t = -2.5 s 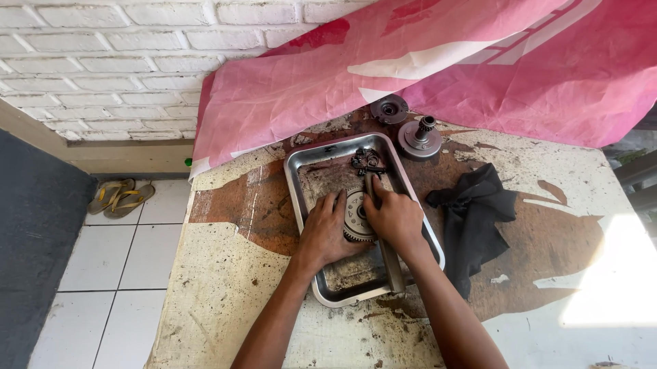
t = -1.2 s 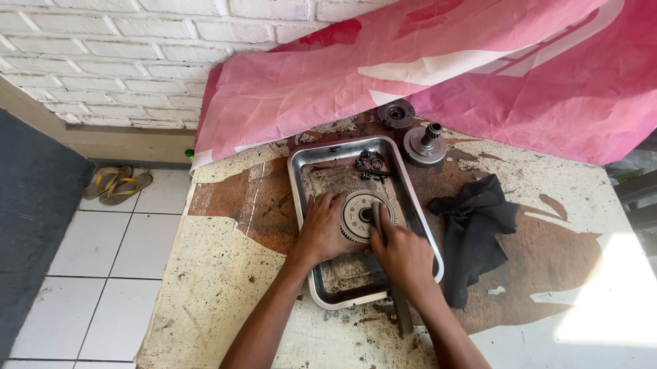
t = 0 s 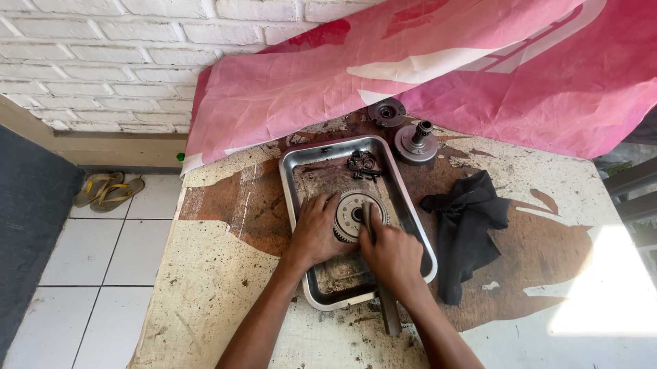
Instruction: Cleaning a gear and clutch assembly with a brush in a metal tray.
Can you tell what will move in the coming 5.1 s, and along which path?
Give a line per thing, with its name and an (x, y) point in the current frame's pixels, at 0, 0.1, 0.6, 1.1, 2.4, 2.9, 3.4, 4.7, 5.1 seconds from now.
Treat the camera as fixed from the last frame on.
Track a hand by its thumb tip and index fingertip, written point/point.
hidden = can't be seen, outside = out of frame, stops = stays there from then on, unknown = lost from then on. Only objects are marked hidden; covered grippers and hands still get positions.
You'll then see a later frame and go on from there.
long-handled wire brush: (380, 269) (378, 251) (377, 259) (378, 268) (388, 278) (377, 272) (383, 269) (377, 269) (377, 244)
right hand: (361, 230)/(370, 207) (362, 215)/(370, 193) (359, 223)/(369, 200) (360, 231)/(370, 206) (369, 242)/(375, 219) (360, 236)/(370, 211) (363, 234)/(372, 211) (361, 232)/(370, 210) (363, 212)/(371, 190)

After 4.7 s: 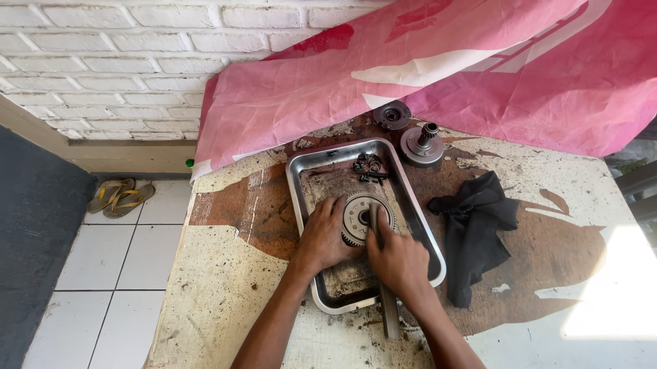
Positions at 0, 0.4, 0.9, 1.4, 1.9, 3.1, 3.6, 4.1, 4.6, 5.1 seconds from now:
long-handled wire brush: (383, 271) (382, 246) (384, 242) (385, 248) (387, 243) (385, 269) (386, 264) stops
right hand: (366, 234)/(375, 211) (368, 213)/(376, 191) (365, 211)/(372, 192) (370, 214)/(378, 193) (370, 211)/(377, 193) (368, 232)/(377, 209) (369, 228)/(376, 207) stops

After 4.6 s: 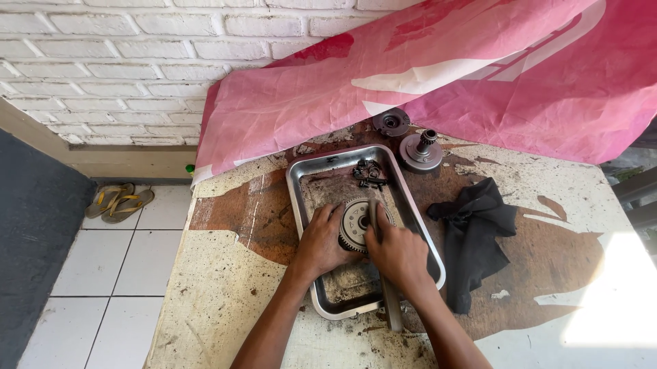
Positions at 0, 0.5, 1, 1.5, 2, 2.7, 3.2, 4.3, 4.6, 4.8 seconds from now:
long-handled wire brush: (384, 264) (386, 266) (388, 268) (384, 259) (384, 259) (388, 281) (387, 281) (389, 275) (383, 257) (388, 276)
right hand: (368, 229)/(377, 207) (371, 231)/(378, 209) (368, 234)/(375, 209) (368, 228)/(376, 205) (367, 226)/(375, 203) (372, 247)/(381, 224) (369, 247)/(378, 224) (369, 242)/(376, 217) (364, 228)/(371, 203) (367, 243)/(376, 221)

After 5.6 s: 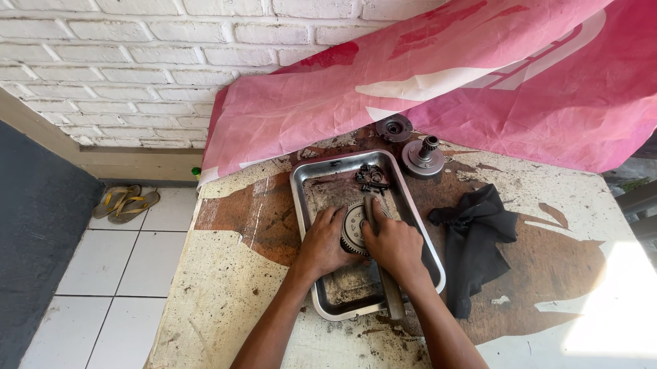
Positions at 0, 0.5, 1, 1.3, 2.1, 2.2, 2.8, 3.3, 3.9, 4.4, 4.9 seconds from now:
long-handled wire brush: (383, 256) (385, 254) (384, 254) (389, 279) (383, 250) (387, 258) (386, 277) (387, 277) (391, 277) (392, 285) (393, 285)
right hand: (367, 225)/(374, 202) (370, 222)/(376, 200) (367, 221)/(373, 200) (369, 241)/(378, 218) (365, 217)/(372, 196) (368, 227)/(374, 205) (367, 242)/(376, 219) (370, 241)/(379, 218) (371, 243)/(379, 222) (376, 247)/(388, 223) (371, 250)/(378, 226)

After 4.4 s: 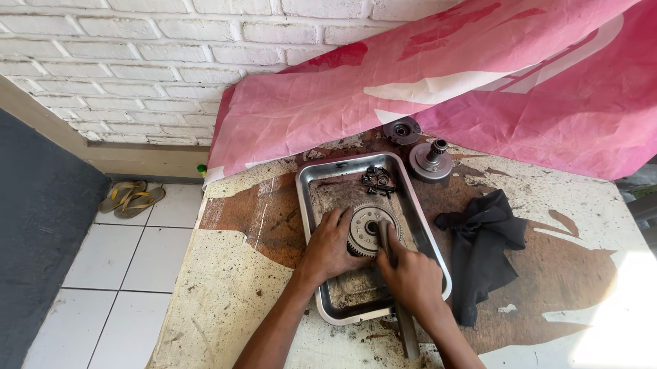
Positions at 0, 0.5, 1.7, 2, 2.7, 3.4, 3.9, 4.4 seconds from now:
long-handled wire brush: (398, 289) (399, 289) (393, 263) (397, 271) (389, 285) (387, 253) (387, 251) (392, 259)
right hand: (383, 251)/(396, 226) (378, 254)/(385, 229) (372, 232)/(381, 211) (375, 231)/(385, 213) (374, 243)/(388, 218) (374, 216)/(382, 195) (372, 216)/(379, 196) (373, 225)/(379, 205)

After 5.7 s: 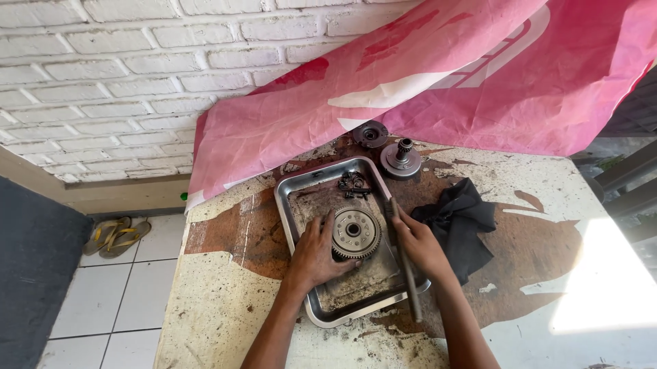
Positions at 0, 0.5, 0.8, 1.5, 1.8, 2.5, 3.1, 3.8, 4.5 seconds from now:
long-handled wire brush: (404, 259) (412, 261) (409, 265) (397, 268) (397, 266) (399, 266) (387, 270) (380, 254) (402, 260)
left hand: (355, 264)/(331, 213) (356, 260)/(334, 213) (356, 265)/(336, 214) (346, 274)/(344, 213) (355, 275)/(341, 209) (356, 271)/(339, 210) (365, 274)/(335, 214) (362, 273)/(335, 220) (360, 270)/(337, 217)
right hand: (393, 219)/(390, 205) (408, 242)/(406, 218) (405, 245)/(406, 219) (391, 255)/(396, 224) (390, 255)/(392, 222) (392, 255)/(389, 227) (370, 253)/(373, 234) (364, 243)/(365, 224) (392, 247)/(395, 222)

